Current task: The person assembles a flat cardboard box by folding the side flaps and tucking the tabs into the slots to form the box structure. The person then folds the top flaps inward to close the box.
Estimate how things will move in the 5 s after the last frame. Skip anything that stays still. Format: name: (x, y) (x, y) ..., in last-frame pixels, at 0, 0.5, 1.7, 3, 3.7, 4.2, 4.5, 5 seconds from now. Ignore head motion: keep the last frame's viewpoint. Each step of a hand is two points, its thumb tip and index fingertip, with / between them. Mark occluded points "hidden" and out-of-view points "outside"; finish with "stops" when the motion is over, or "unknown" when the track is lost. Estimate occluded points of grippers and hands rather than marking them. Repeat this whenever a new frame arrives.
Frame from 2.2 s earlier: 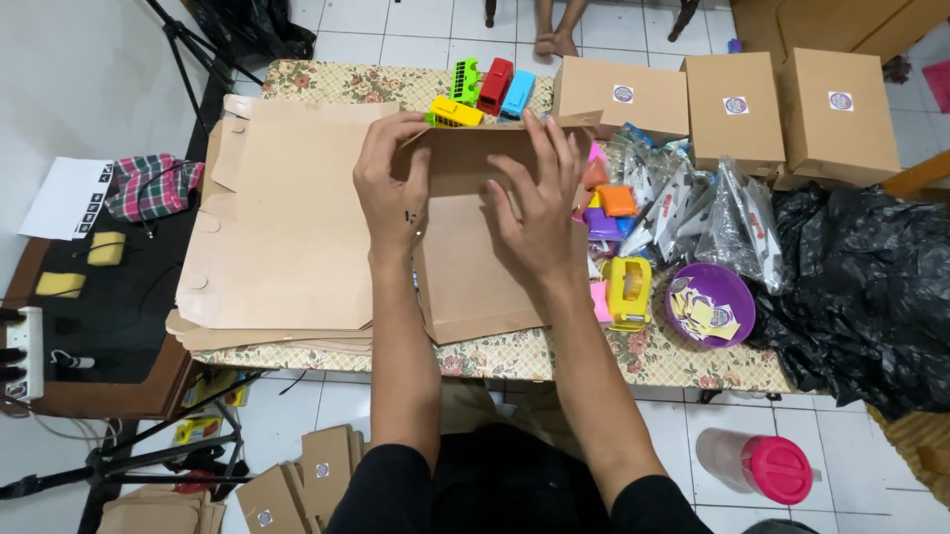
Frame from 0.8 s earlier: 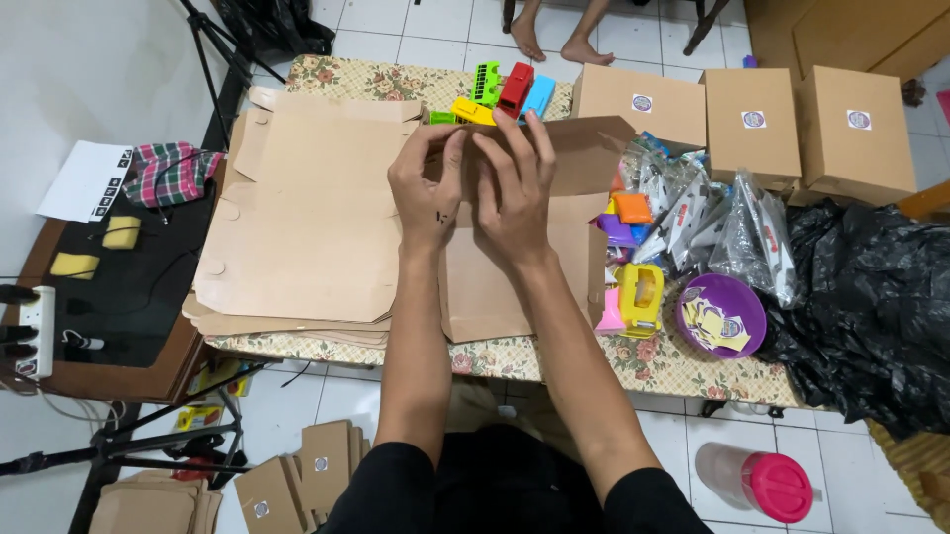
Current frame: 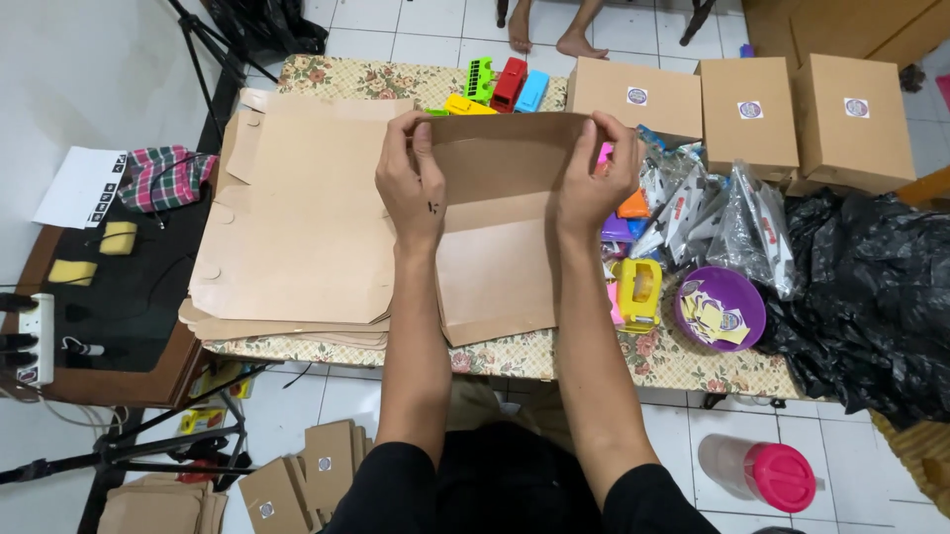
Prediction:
left hand: (423, 126)/(430, 119) (416, 126)/(423, 118) (448, 126)/(432, 115) (467, 145)/(452, 159) (446, 139)/(434, 121) (428, 134)/(434, 116) (424, 129)/(422, 111) (438, 139)/(407, 84)
right hand: (587, 127)/(593, 116) (615, 127)/(589, 92) (601, 122)/(597, 117) (578, 128)/(591, 135) (570, 135)/(568, 134) (575, 130)/(561, 143) (568, 132)/(556, 146) (563, 131)/(565, 120)

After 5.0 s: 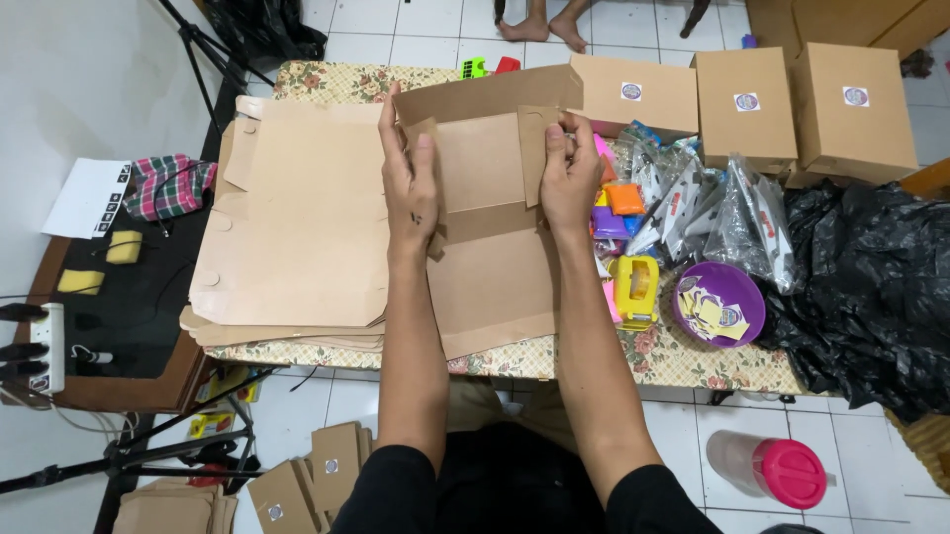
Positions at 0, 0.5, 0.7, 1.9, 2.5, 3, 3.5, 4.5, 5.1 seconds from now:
brown cardboard box blank: (490, 221) (491, 220) (495, 226) (500, 227) (483, 213) (561, 145) (518, 159) (476, 115) (458, 92)
left hand: (428, 141)/(396, 87) (407, 132)/(399, 102) (418, 129)/(420, 117) (469, 159)/(415, 91) (408, 130)/(396, 119) (458, 153)/(474, 128) (436, 140)/(433, 104) (407, 133)/(404, 115) (426, 140)/(366, 143)
right hand: (553, 129)/(555, 118) (567, 121)/(564, 85) (592, 123)/(576, 92) (585, 125)/(589, 105) (526, 140)/(544, 117) (638, 135)/(666, 138) (605, 132)/(601, 117) (579, 129)/(607, 94) (608, 132)/(631, 99)

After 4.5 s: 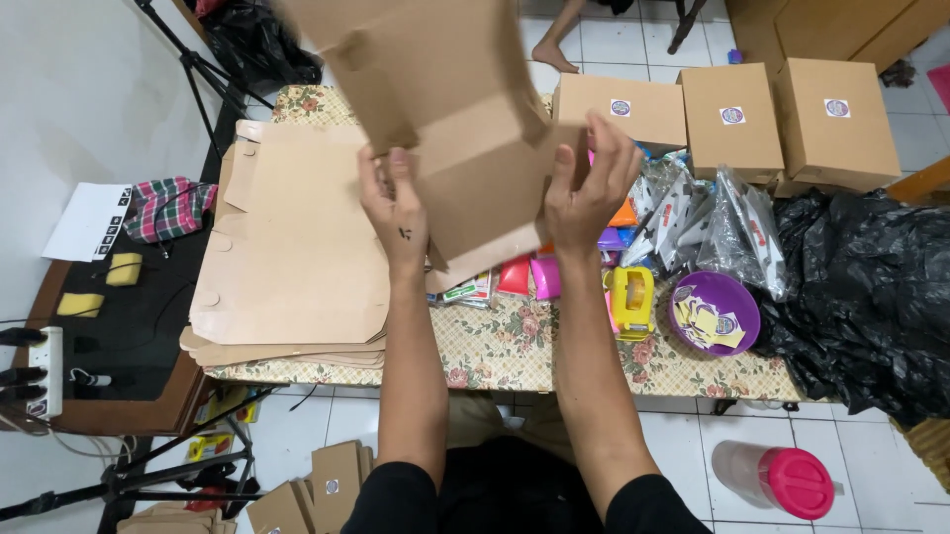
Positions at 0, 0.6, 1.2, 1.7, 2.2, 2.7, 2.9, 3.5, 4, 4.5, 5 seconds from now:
brown cardboard box blank: (463, 133) (447, 112) (450, 180) (434, 229) (433, 234) (426, 239) (427, 238) (441, 199) (441, 192) (549, 156) (585, 140)
left hand: (398, 152)/(395, 135) (417, 158)/(360, 162) (330, 165)/(275, 150) (503, 150)/(507, 122) (512, 168)/(517, 155) (506, 162)/(504, 160) (491, 155)/(493, 154) (548, 245)/(535, 186) (526, 267)/(528, 218) (485, 232)/(468, 230) (562, 268)/(556, 242)
right hand: (562, 144)/(587, 110) (591, 146)/(613, 114) (562, 161)/(589, 114) (541, 179)/(542, 155) (532, 172)/(538, 145) (533, 162)/(533, 158) (560, 153)/(542, 161) (576, 154)/(560, 154) (581, 156)/(567, 155) (639, 148)/(622, 142) (648, 155)/(646, 154)

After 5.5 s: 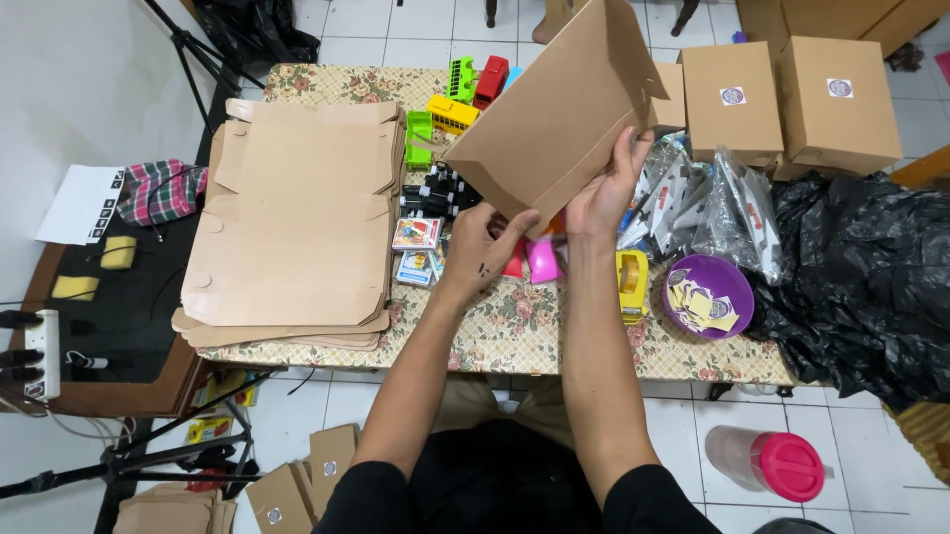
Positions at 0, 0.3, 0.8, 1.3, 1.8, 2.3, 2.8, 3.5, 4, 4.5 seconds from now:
brown cardboard box blank: (557, 116) (532, 120) (496, 114) (497, 120) (503, 128) (527, 79) (480, 100) (471, 87) (485, 110) (473, 107)
left hand: (537, 217)/(523, 221) (487, 160)/(436, 133) (439, 146)/(418, 96) (434, 154)/(414, 102) (387, 152)/(392, 89) (528, 200)/(543, 167) (531, 169)/(531, 159) (519, 167)/(511, 168) (541, 177)/(532, 175) (525, 164)/(522, 164)
right hand: (633, 127)/(637, 122) (618, 133)/(633, 119) (592, 118)/(599, 95) (586, 122)/(590, 105) (601, 126)/(599, 117) (607, 122)/(614, 98) (566, 130)/(562, 114) (534, 151)/(551, 110) (546, 159)/(560, 128) (541, 142)/(541, 132)

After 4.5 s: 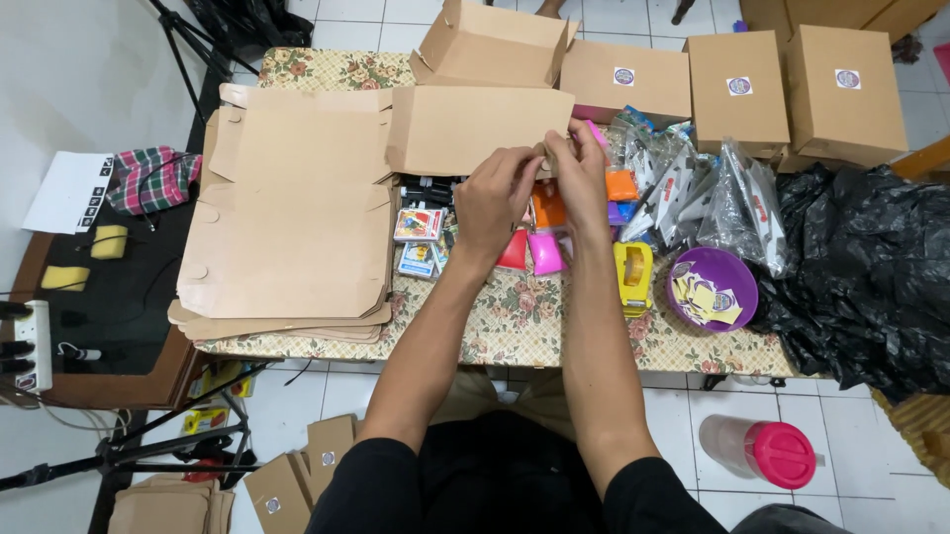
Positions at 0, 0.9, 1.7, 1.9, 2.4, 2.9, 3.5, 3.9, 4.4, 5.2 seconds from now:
brown cardboard box blank: (484, 96) (478, 93) (482, 93) (482, 96) (480, 95) (480, 95) (477, 99) (470, 151) (558, 251) (587, 354)
left hand: (538, 157)/(535, 156) (530, 167)/(521, 140) (540, 166)/(540, 161) (539, 169)/(537, 162) (540, 170)/(537, 168) (537, 169)/(538, 161) (536, 159)/(559, 148) (574, 178)/(599, 148) (619, 192)/(630, 167) (571, 193)/(564, 157)
right hand: (552, 133)/(552, 123) (549, 154)/(559, 139) (543, 154)/(557, 147) (544, 153)/(557, 149) (547, 151)/(555, 149) (545, 157)/(555, 147) (561, 136)/(564, 120) (609, 128)/(606, 111) (656, 162)/(663, 129) (683, 174)/(673, 148)

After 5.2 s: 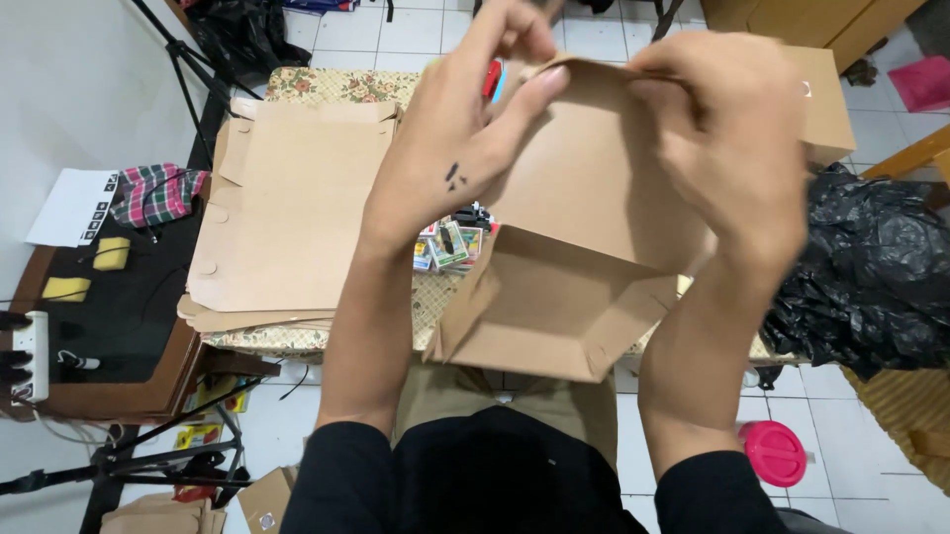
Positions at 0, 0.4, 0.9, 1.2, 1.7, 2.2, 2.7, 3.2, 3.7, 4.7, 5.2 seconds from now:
brown cardboard box blank: (572, 245) (535, 227) (535, 213) (533, 204) (545, 195) stops
left hand: (554, 82)/(548, 56) (476, 121)/(473, 105) (460, 110)/(457, 104) (465, 114)/(463, 102) (463, 88)/(464, 90) (481, 84)/(483, 91) (487, 98)/(479, 83) (488, 93)/(491, 74) (485, 98)/(483, 79) (462, 95)/(482, 70) (474, 106)/(478, 74)
right hand: (645, 92)/(636, 68) (530, 111)/(522, 103) (478, 129)/(471, 108) (473, 119)/(463, 104) (482, 103)/(481, 89) (488, 102)/(490, 91) (496, 102)/(495, 93) (501, 101)/(496, 92) (500, 98)/(505, 96) (490, 95)/(488, 106) (512, 104)/(498, 91)

